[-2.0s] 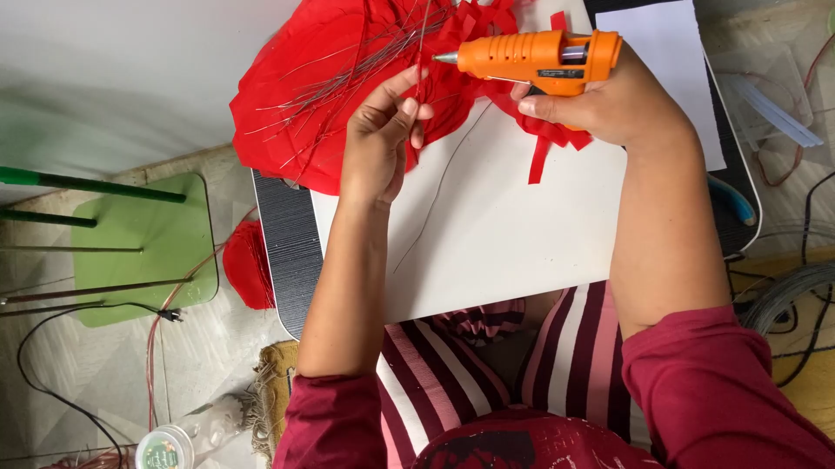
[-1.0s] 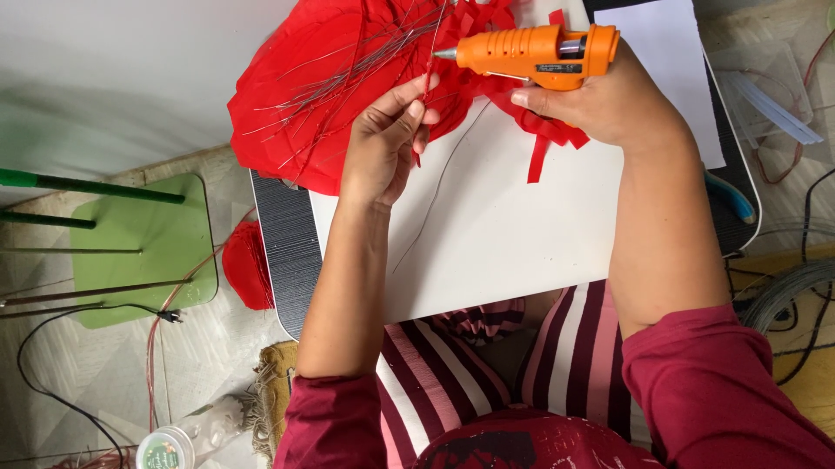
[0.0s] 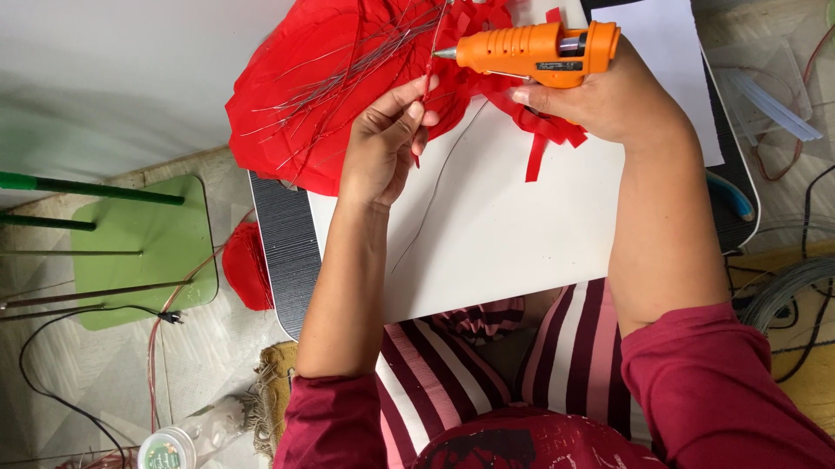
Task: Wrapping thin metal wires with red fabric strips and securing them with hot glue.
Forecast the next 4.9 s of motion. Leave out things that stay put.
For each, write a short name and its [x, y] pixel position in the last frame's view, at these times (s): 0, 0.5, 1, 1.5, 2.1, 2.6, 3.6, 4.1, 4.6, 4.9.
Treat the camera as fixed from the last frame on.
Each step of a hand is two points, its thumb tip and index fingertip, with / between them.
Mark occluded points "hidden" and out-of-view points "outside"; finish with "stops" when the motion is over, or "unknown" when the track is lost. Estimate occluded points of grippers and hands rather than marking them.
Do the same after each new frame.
orange hot glue gun: [539, 52] [541, 51] [542, 50] [545, 47] [542, 51] [545, 50] [701, 29] [675, 33] [678, 44] [678, 44]
thin wire wrapped with red fabric strip: [427, 89] [427, 89] [428, 89] [428, 88] [428, 88] [430, 90] [428, 88] [434, 85] [459, 100] [463, 105]
left hand: [421, 109]/[428, 80] [421, 110]/[428, 82] [421, 109]/[428, 82] [422, 110]/[428, 84] [421, 111]/[430, 84] [423, 114]/[430, 86] [424, 111]/[429, 84] [425, 112]/[432, 86] [446, 127]/[455, 100] [450, 128]/[462, 105]
right hand: [519, 95]/[531, 74] [523, 95]/[532, 73] [524, 96]/[536, 73] [526, 89]/[534, 63] [522, 96]/[537, 75] [527, 93]/[542, 70] outside [673, 32]/[727, 17] [587, 26]/[588, 11] [495, 78]/[472, 48]

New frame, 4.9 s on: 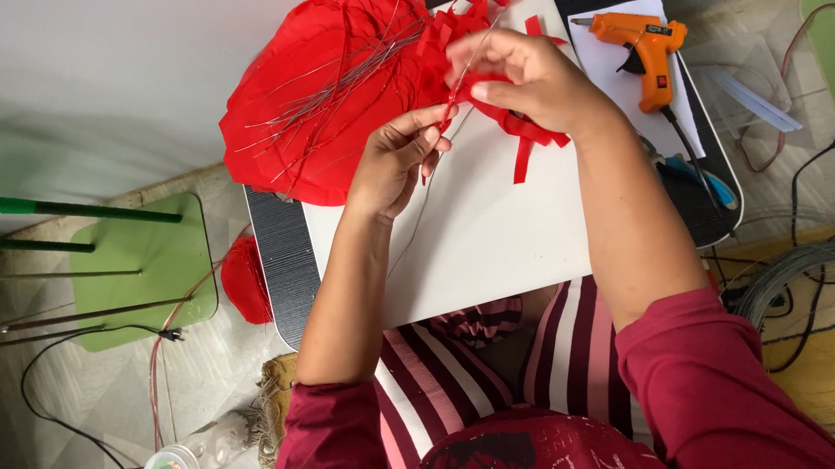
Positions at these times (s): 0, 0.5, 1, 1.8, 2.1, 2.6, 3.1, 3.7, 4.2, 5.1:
thin wire wrapped with red fabric strip: [447, 111] [452, 112] [474, 117] [470, 118] [470, 117] [464, 114] [473, 122] [474, 124] [464, 123] [465, 120]
left hand: [436, 133]/[447, 111] [437, 128]/[444, 124] [451, 148]/[449, 154] [464, 153]/[457, 146] [454, 147]/[469, 152] [457, 134]/[452, 128] [467, 155]/[467, 147] [454, 164]/[466, 149] [467, 143]/[469, 114] [462, 150]/[462, 140]
right hand: [475, 84]/[452, 57] [494, 82]/[491, 92] [487, 82]/[494, 88] [477, 97]/[493, 94] [476, 99]/[488, 97] [478, 84]/[485, 86] [475, 99]/[481, 98] [473, 108]/[478, 109] [465, 110]/[470, 113] [461, 110]/[474, 105]

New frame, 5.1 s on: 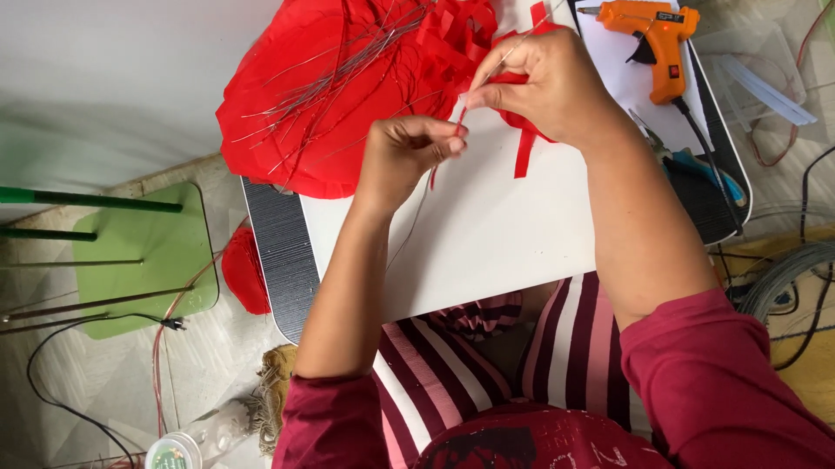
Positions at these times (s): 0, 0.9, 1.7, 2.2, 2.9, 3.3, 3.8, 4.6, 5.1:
orange hot glue gun: [655, 33] [655, 33] [655, 33] [655, 33] [652, 31] outside [519, 29] [486, 72] [492, 66]
thin wire wrapped with red fabric strip: [463, 112] [460, 110] [451, 116] [454, 112] [413, 95] [391, 86] stops
left hand: [460, 143]/[460, 132] [459, 129]/[450, 96] [451, 125]/[453, 123] [454, 125]/[452, 112] [409, 102]/[411, 90] [391, 98]/[393, 88] stops
right hand: [459, 102]/[473, 96] [456, 103]/[463, 97] [495, 96]/[466, 74] [456, 100]/[468, 104] [658, 75]/[678, 67] [660, 15]/outside [510, 78]/[498, 46] [468, 113]/[485, 81] [474, 106]/[498, 80]

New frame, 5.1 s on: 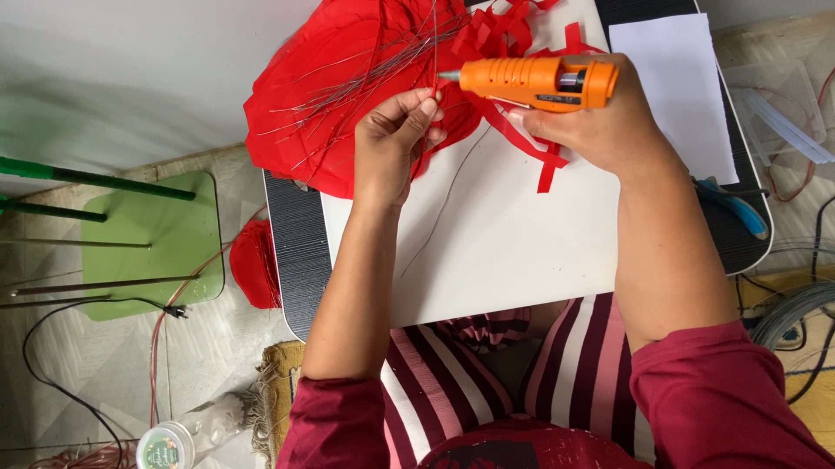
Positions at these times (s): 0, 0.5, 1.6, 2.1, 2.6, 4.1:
orange hot glue gun: [541, 82] [554, 74] [563, 69] [562, 71] [569, 66] [699, 61]
thin wire wrapped with red fabric strip: [436, 94] [442, 98] [448, 100] [448, 99] [449, 99] [473, 116]
left hand: [431, 106]/[433, 94] [436, 110]/[441, 99] [441, 112]/[446, 102] [441, 111]/[446, 102] [442, 112]/[447, 103] [466, 128]/[468, 117]
right hand: [511, 119]/[537, 95] [518, 109]/[540, 85] [525, 105]/[551, 86] [528, 109]/[550, 80] [531, 103]/[555, 81] [642, 18]/[646, 14]

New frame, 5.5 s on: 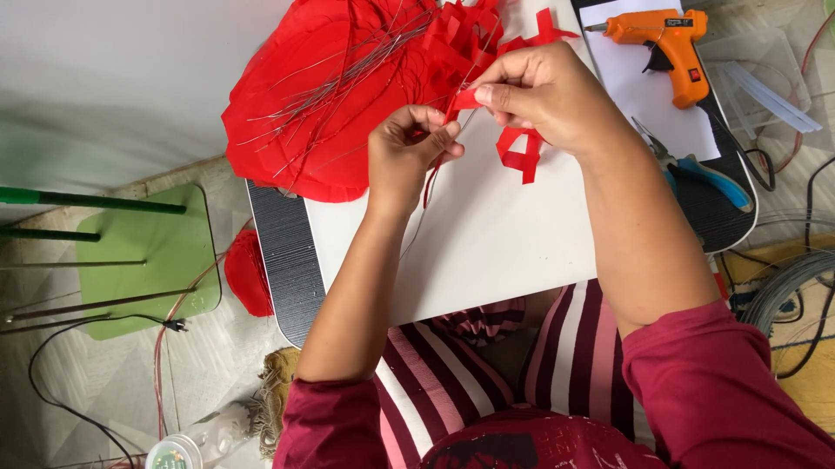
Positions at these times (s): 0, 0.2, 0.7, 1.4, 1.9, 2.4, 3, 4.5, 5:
thin wire wrapped with red fabric strip: [450, 113] [450, 112] [453, 110] [456, 112] [467, 114] [468, 114] [472, 126] [432, 110] [439, 111]
left hand: [453, 128]/[445, 122] [455, 127]/[464, 124] [449, 131]/[453, 118] [451, 127]/[455, 118] [459, 132]/[460, 124] [450, 135]/[466, 136] [458, 150]/[477, 141] [429, 117]/[431, 110] [434, 118]/[439, 110]
right hand: [475, 94]/[472, 101] [474, 93]/[469, 98] [474, 92]/[473, 103] [466, 94]/[477, 96] [477, 98]/[490, 104] [471, 99]/[478, 99] [473, 117]/[477, 112] outside/[553, 17] [462, 99]/[472, 92]

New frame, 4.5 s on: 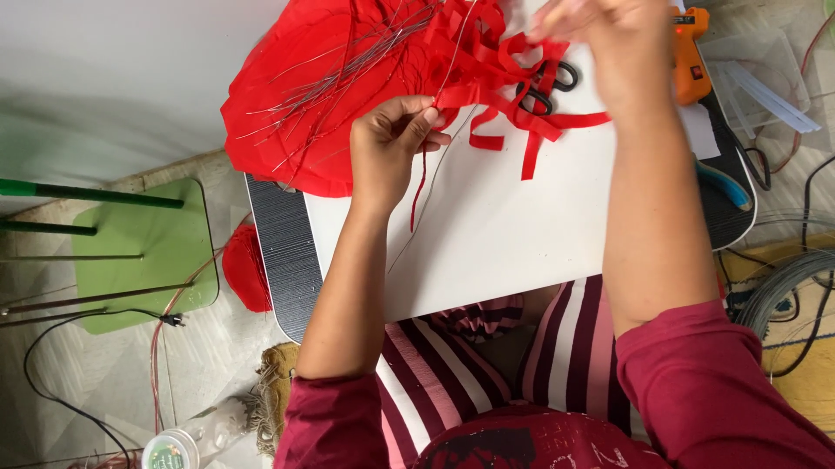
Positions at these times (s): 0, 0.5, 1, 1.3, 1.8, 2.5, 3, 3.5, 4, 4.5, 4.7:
orange hot glue gun: [689, 50] [689, 50] [689, 50] [701, 28] [581, 35] [512, 69] [516, 67] [523, 58] [527, 58] [535, 52] [538, 51]
thin wire wrapped with red fabric strip: [434, 104] [442, 105] [419, 91] [423, 91] [414, 95] [419, 95] [423, 95] stops
left hand: [431, 111]/[434, 104] [436, 112]/[441, 104] [415, 100]/[416, 93] [419, 103]/[419, 96] [413, 103]/[418, 99] [413, 104]/[422, 102] [419, 105]/[425, 103] stops
right hand: outside/[558, 10] [465, 93]/[474, 86] [684, 69]/[738, 29] [688, 71]/[711, 45] [577, 92]/[574, 42] [509, 107]/[519, 83] [509, 102]/[526, 82] [512, 93]/[539, 80] [513, 94]/[536, 77] [525, 87]/[550, 79] [524, 86]/[551, 79]

